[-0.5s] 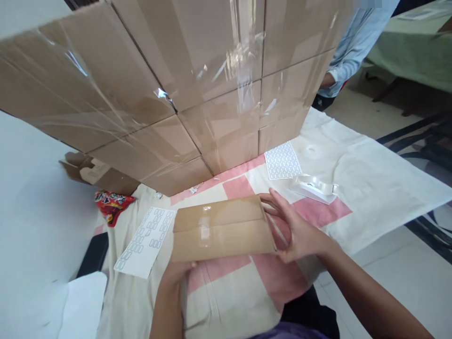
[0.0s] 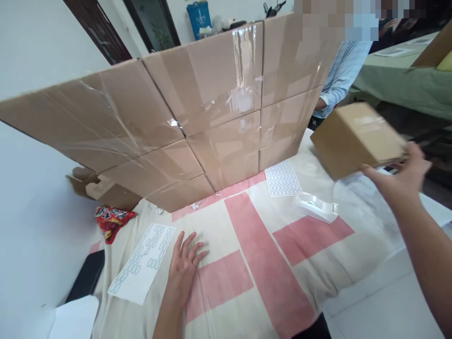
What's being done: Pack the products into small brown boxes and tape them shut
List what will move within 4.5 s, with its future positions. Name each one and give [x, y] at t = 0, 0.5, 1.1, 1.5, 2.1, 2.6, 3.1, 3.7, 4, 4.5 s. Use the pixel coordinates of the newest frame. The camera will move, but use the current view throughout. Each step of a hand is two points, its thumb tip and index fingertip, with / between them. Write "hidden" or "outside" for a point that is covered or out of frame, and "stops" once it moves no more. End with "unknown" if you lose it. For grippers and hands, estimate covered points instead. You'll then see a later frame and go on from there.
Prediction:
taped small brown box: [357, 139] [300, 133] hidden hidden hidden hidden hidden hidden hidden hidden
small brown box with notched flaps: [105, 189] [105, 189] [87, 181] [84, 187] [91, 289] [197, 271] [218, 258] [194, 267] [190, 272] [203, 248]
red snack packet: [112, 220] [112, 220] [113, 215] [87, 219] [130, 337] [235, 316] [153, 301] [195, 243] stops
left hand: [185, 258]/[182, 232] [107, 277]/[103, 261] [91, 222]/[99, 220] [44, 239]/[72, 220] outside outside/[220, 312] [88, 335]/[79, 283] [140, 256]/[145, 242] [121, 322]/[159, 286] [160, 260]/[162, 240]
right hand: [346, 161]/[391, 142] [272, 132]/[295, 95] [87, 205]/[91, 192] [89, 211]/[98, 208] [118, 331]/[121, 328] [243, 296]/[244, 301] [249, 304]/[252, 296] [259, 277]/[264, 257] [240, 310]/[219, 268] [233, 258]/[239, 210]

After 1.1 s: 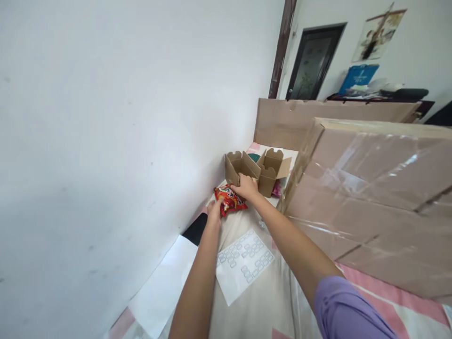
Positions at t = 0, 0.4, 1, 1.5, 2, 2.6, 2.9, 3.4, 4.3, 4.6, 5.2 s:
small brown box with notched flaps: [242, 169] [239, 173] [301, 306] outside outside outside outside outside outside outside outside
red snack packet: [230, 200] [226, 195] outside outside outside [354, 338] stops
left hand: [220, 195]/[220, 195] [207, 190]/[218, 188] outside outside outside [368, 331]/[354, 306] outside [303, 309]/[311, 288] [272, 273]/[270, 255] [283, 264]/[283, 256] unknown
right hand: [233, 185]/[236, 177] [233, 192]/[235, 191] outside outside outside outside outside outside outside outside outside

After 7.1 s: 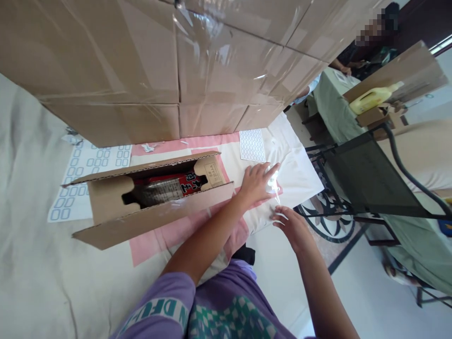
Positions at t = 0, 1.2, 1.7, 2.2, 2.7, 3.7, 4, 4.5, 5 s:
small brown box with notched flaps: [155, 198] [155, 198] [155, 198] [155, 198] [155, 198] [206, 191] [208, 194] [202, 198] [200, 198]
strip of clear tape: hidden hidden hidden [275, 208] [291, 200] [212, 157] [209, 169] [198, 182] [196, 182]
left hand: [278, 191]/[278, 166] [273, 194]/[277, 167] [274, 192]/[276, 169] [271, 194]/[277, 168] [287, 200]/[293, 187] [217, 210]/[214, 184] [232, 215]/[220, 184] [232, 210]/[217, 197] [232, 213]/[220, 199]
right hand: [280, 209]/[276, 210] [266, 208]/[271, 209] [265, 210]/[265, 202] [274, 210]/[273, 216] [294, 199]/[283, 209] [208, 153]/[222, 166] [206, 162]/[223, 177] [198, 182]/[215, 193] [195, 183]/[216, 193]

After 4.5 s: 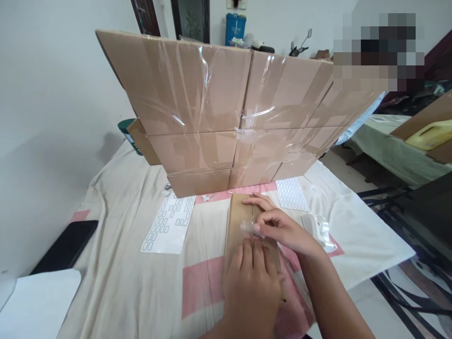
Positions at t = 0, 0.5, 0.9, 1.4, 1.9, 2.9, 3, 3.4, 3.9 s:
strip of clear tape: [249, 227] [246, 227] [248, 230] [246, 228] [247, 229] [253, 229] [254, 229] [262, 236] [251, 235]
left hand: [281, 260]/[264, 244] [280, 264]/[267, 246] [272, 260]/[266, 249] [271, 262]/[267, 251] [268, 262]/[266, 251] [245, 222]/[247, 230] [247, 225]/[250, 221] [262, 243]/[257, 213] [261, 251]/[256, 221]
right hand: [250, 227]/[263, 239] [246, 228]/[264, 239] [255, 229]/[273, 236] [251, 222]/[268, 235] [254, 221]/[262, 237] [259, 225]/[266, 240] [261, 226]/[268, 240] [274, 220]/[272, 234] [257, 230]/[264, 244]

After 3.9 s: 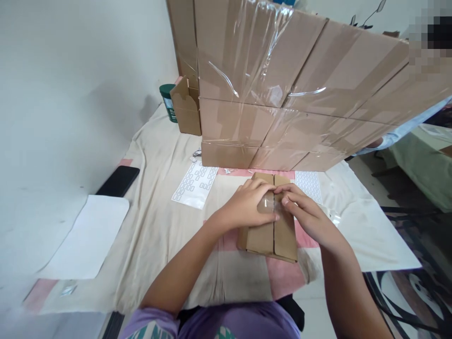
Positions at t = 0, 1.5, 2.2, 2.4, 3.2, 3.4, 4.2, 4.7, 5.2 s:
small brown box with notched flaps: [270, 218] [272, 218] [271, 219] [274, 219] [276, 219] [278, 219] [285, 222] [284, 224] [269, 231]
strip of clear tape: [273, 202] [275, 206] [280, 204] [280, 205] [277, 204] [276, 203] [282, 209] [281, 217] [261, 228]
left hand: [279, 216]/[279, 193] [279, 193]/[271, 206] [279, 202]/[277, 198] [277, 205]/[277, 202] [271, 200]/[275, 202] [270, 199]/[273, 203] [271, 199]/[257, 190] [280, 207]/[271, 186] [234, 197]/[229, 177]
right hand: [281, 198]/[283, 212] [276, 202]/[282, 215] [282, 203]/[289, 215] [281, 205]/[288, 215] [274, 203]/[294, 213] [274, 203]/[291, 213] [282, 202]/[283, 186] [286, 190]/[272, 191] [278, 193]/[267, 200]

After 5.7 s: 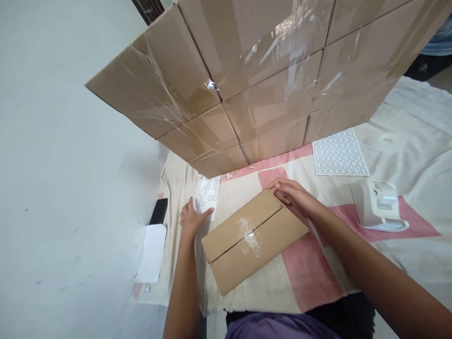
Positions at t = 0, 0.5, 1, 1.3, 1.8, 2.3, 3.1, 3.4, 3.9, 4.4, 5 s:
partly used label sheet: [207, 194] [209, 194] [209, 190] [238, 177] [264, 177] [272, 179] [268, 179] stops
strip of clear tape: [249, 237] [249, 235] [250, 234] [269, 252] stops
left hand: [211, 209]/[192, 198] [215, 209]/[199, 201] [205, 210]/[201, 201] [226, 205]/[228, 197] [271, 206]/[273, 197] [268, 196]/[261, 178] [261, 188]/[265, 187] [269, 196]/[264, 188] [267, 199]/[262, 181] [265, 193]/[267, 190] [266, 195]/[268, 189]
right hand: [273, 185]/[272, 191] [273, 186]/[270, 191] [277, 184]/[272, 187] [277, 184]/[269, 188] [265, 187]/[268, 190] [267, 190]/[267, 179] [264, 192]/[262, 190] [265, 193]/[261, 192] [266, 196]/[264, 195] stops

